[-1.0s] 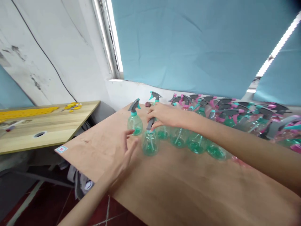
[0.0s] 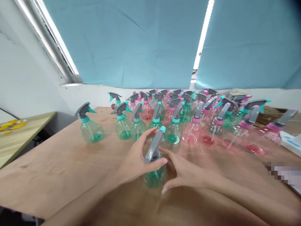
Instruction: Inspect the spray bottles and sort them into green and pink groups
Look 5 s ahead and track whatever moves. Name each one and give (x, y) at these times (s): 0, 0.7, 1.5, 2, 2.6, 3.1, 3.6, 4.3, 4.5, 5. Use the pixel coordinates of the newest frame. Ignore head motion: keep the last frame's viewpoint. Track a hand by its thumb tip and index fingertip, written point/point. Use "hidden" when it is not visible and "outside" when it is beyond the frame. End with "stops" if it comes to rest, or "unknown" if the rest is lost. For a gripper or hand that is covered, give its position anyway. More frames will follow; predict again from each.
green spray bottle with gray trigger head: (155, 163) (165, 152) (165, 151) (164, 152) (164, 151) (166, 149) (168, 148) (168, 148) (167, 148) (166, 149)
left hand: (165, 159)/(156, 131) (169, 141)/(174, 132) (168, 140)/(174, 134) (166, 141)/(170, 139) (169, 141)/(175, 132) (172, 140)/(177, 130) (174, 140)/(179, 131) (173, 141)/(179, 132) (172, 141)/(178, 131) (169, 141)/(176, 135)

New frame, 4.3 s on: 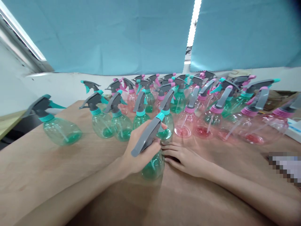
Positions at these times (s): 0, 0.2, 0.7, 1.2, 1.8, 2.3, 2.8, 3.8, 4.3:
left hand: (158, 142)/(166, 130) (157, 142)/(165, 129) (153, 142)/(162, 135) (154, 143)/(162, 136) (156, 144)/(165, 128) (158, 143)/(166, 129) (157, 144)/(165, 130) (157, 143)/(164, 129) (155, 144)/(162, 135)

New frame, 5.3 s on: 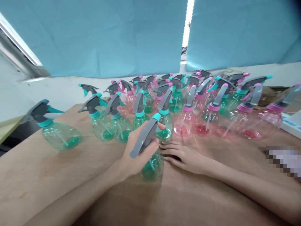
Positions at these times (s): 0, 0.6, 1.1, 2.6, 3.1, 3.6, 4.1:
left hand: (158, 142)/(164, 129) (159, 142)/(164, 129) (158, 141)/(164, 127) (156, 141)/(161, 136) (157, 139)/(164, 126) stops

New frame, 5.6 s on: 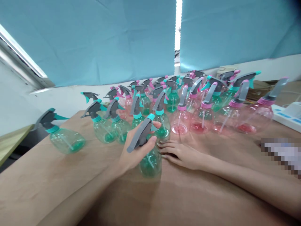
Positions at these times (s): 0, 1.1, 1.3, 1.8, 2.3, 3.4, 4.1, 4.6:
green spray bottle with gray trigger head: (148, 151) (123, 167) (88, 162) (81, 144) (83, 139) (82, 134) stops
green spray bottle with gray trigger head: (102, 126) (102, 126) (102, 126) (102, 126) (103, 131) (103, 134) (102, 167) (150, 171)
left hand: (157, 138)/(160, 126) (129, 162)/(126, 153) (91, 155)/(89, 148) (81, 136)/(78, 134) (84, 130)/(81, 128) (67, 152)/(59, 143) (98, 154)/(95, 136) (160, 150)/(164, 135)
right hand: (164, 157)/(157, 154) (155, 152)/(152, 150) (126, 145)/(126, 144) (96, 138)/(101, 125) (91, 133)/(104, 114) (94, 134)/(100, 126) (92, 172)/(97, 156) (142, 184)/(152, 164)

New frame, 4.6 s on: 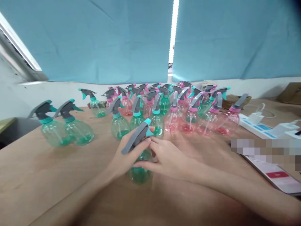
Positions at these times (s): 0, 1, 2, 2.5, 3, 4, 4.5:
green spray bottle with gray trigger head: (140, 158) (143, 147) (140, 147) hidden hidden (140, 144) (140, 145)
left hand: (150, 138)/(153, 129) (150, 135)/(159, 126) (145, 136)/(151, 135) unknown
right hand: (133, 167)/(142, 154) (156, 153)/(149, 149) stops

